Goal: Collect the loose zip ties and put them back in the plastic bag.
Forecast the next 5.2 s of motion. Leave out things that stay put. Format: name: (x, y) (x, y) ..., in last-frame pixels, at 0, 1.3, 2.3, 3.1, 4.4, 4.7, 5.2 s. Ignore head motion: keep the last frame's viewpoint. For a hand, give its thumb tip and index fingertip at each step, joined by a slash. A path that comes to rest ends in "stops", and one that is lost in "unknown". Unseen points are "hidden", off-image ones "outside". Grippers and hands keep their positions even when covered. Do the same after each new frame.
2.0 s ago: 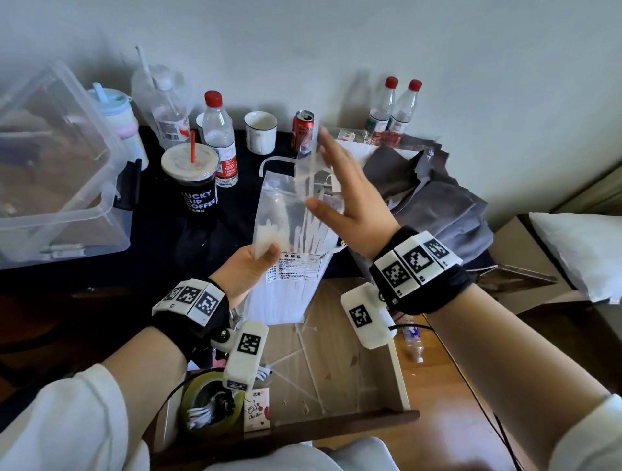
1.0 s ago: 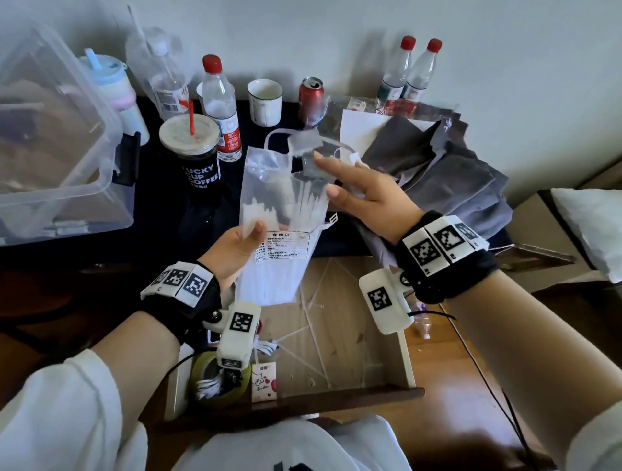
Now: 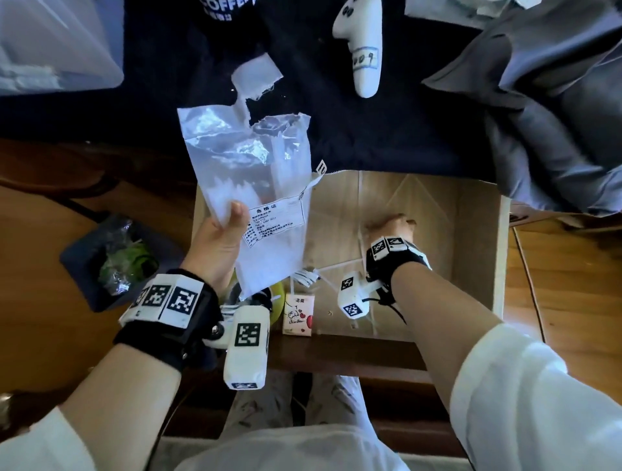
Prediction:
clear plastic bag of zip ties: (258, 197) (245, 215) (244, 203) (237, 204) (216, 198) (231, 202) (225, 204)
bunch of white zip ties: (355, 248) (355, 248) (355, 248) (367, 228) (331, 248) (372, 229) (361, 247)
left hand: (251, 204)/(264, 207) (238, 218)/(254, 217) (240, 211)/(259, 215) (232, 207)/(241, 197) (213, 205)/(237, 201) (227, 200)/(240, 197) (221, 205)/(248, 203)
right hand: (374, 230)/(385, 224) (397, 252)/(392, 246) (404, 208)/(406, 204) (392, 239)/(389, 240) (327, 274)/(338, 249) (367, 242)/(379, 244) (374, 259)/(380, 245)

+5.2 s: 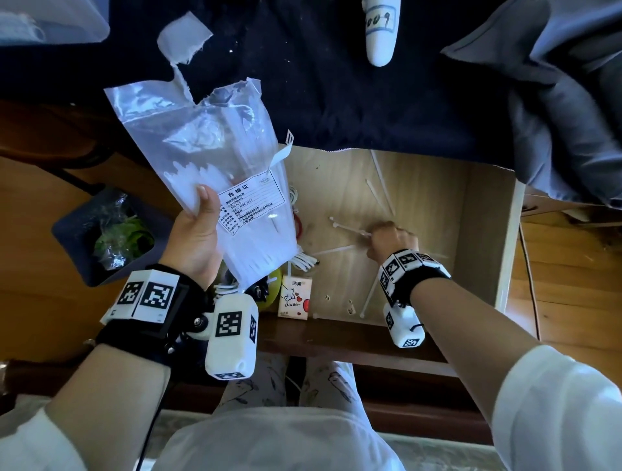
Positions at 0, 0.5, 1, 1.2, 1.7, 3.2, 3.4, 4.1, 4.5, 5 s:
clear plastic bag of zip ties: (219, 178) (213, 186) (209, 185) (202, 187) (223, 180) (260, 149) (271, 178) (220, 183) (225, 179) (230, 174)
bunch of white zip ties: (362, 231) (365, 233) (366, 241) (350, 245) (346, 232) (390, 224) (374, 227) (414, 220) (410, 226) (416, 208)
left hand: (213, 177)/(244, 179) (208, 191)/(243, 189) (196, 179)/(234, 188) (193, 179)/(233, 196) (203, 178)/(231, 177) (233, 128)/(300, 156) (245, 166)/(300, 184) (199, 181)/(268, 189) unknown
right hand: (375, 245)/(382, 231) (385, 231)/(387, 228) (340, 251)/(340, 237) (344, 249)/(347, 246) (343, 231)/(341, 231) (370, 231)/(382, 258) (353, 236)/(360, 257) (423, 250)/(418, 239) (401, 258)/(406, 260) (395, 234)/(394, 229)

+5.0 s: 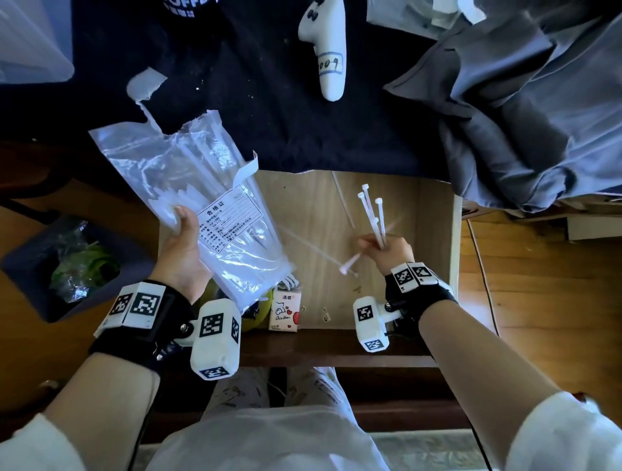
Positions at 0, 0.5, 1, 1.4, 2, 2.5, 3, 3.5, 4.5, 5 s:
clear plastic bag of zip ties: (204, 202) (186, 209) (183, 216) (192, 210) (191, 221) (196, 223) (205, 228) (182, 231) (162, 239) (164, 237)
bunch of white zip ties: (375, 221) (359, 232) (321, 255) (334, 227) (310, 233) (363, 191) (359, 221) (307, 207) (252, 202) (292, 200)
left hand: (187, 195)/(215, 197) (160, 204)/(216, 207) (171, 215)/(213, 210) (169, 203)/(214, 202) (177, 219)/(205, 212) (177, 223)/(210, 216) (187, 226)/(220, 221) (163, 245)/(186, 234) (133, 234)/(185, 227) (145, 237)/(189, 222)
right hand: (360, 244)/(359, 240) (363, 241)/(367, 258) (338, 258)/(337, 254) (330, 239)/(330, 258) (320, 240)/(321, 232) (367, 209)/(368, 208) (364, 250)/(365, 247) (308, 231)/(316, 218) (257, 205)/(253, 202) (295, 210)/(299, 211)

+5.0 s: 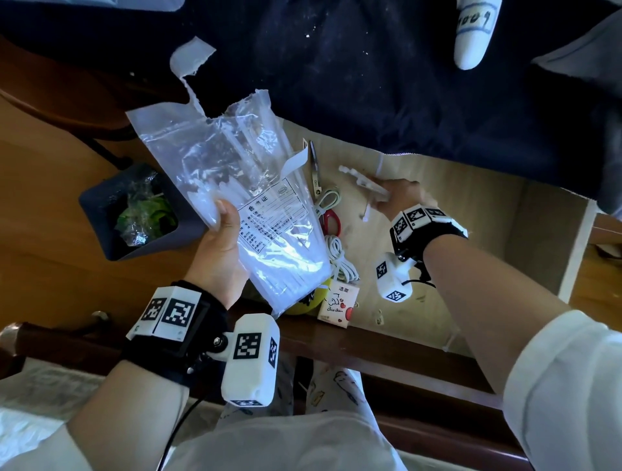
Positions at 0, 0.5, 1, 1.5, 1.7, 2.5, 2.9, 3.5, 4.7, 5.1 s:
clear plastic bag of zip ties: (245, 197) (256, 196) (317, 176) (290, 178) (283, 167) (288, 180) (332, 166) (344, 181) hidden (278, 181)
bunch of white zip ties: (369, 185) (391, 200) (493, 253) (410, 210) (456, 211) (459, 242) (519, 232) (532, 225) hidden (383, 306)
left hand: (233, 191)/(267, 187) (241, 185)/(280, 190) (298, 178)/(356, 183) (280, 166)/(290, 171) (275, 160)/(299, 170) (287, 162)/(295, 170) (337, 146)/(341, 154) (342, 159)/(360, 178) unknown
right hand: (370, 196)/(374, 199) (400, 214)/(407, 215) (438, 283)/(445, 286) (408, 242)/(426, 221) (446, 240)/(446, 232) (453, 272)/(456, 268) (497, 266)/(490, 261) (510, 238)/(503, 261) unknown

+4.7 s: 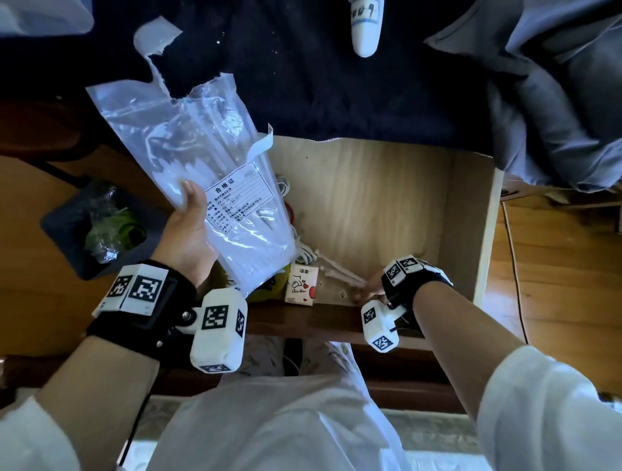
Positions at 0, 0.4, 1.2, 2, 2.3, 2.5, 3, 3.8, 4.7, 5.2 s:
clear plastic bag of zip ties: hidden (208, 183) (201, 166) (244, 151) (236, 144) (222, 149) (249, 106) (257, 103) (258, 134) (310, 82)
bunch of white zip ties: hidden (346, 281) (350, 288) (486, 108) outside outside outside outside outside outside

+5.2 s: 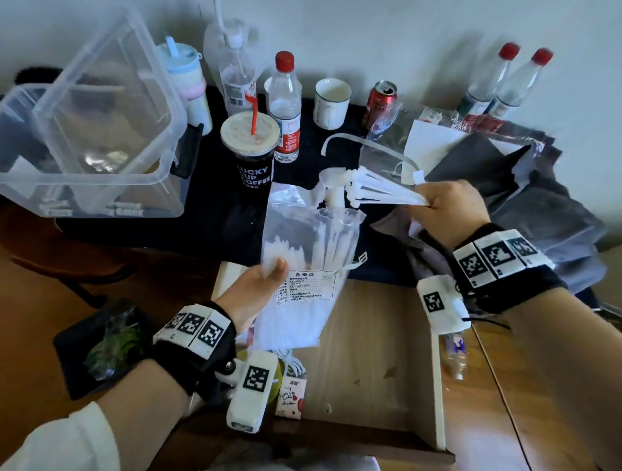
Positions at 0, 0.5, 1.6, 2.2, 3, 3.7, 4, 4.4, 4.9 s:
clear plastic bag of zip ties: (304, 267) (324, 228) (315, 247) (317, 253) (333, 279) (327, 285) (329, 281) (328, 277) (335, 288)
bunch of white zip ties: (387, 190) (409, 126) (429, 158) (402, 181) (421, 229) (422, 218) (425, 235) (418, 233) (396, 272)
left hand: (294, 249)/(296, 288) (316, 222)/(333, 217) (282, 231)/(329, 231) (278, 244)/(327, 244) (310, 263)/(321, 272) (297, 268)/(353, 272) (304, 263)/(346, 274) (311, 238)/(314, 269) (329, 258)/(303, 281)
right hand: (405, 194)/(425, 218) (374, 174)/(377, 194) (494, 149)/(487, 191) (455, 185)/(473, 213) (450, 204)/(498, 219) (476, 200)/(523, 228) (469, 210)/(491, 188) (455, 211)/(531, 212) (428, 257)/(501, 238)

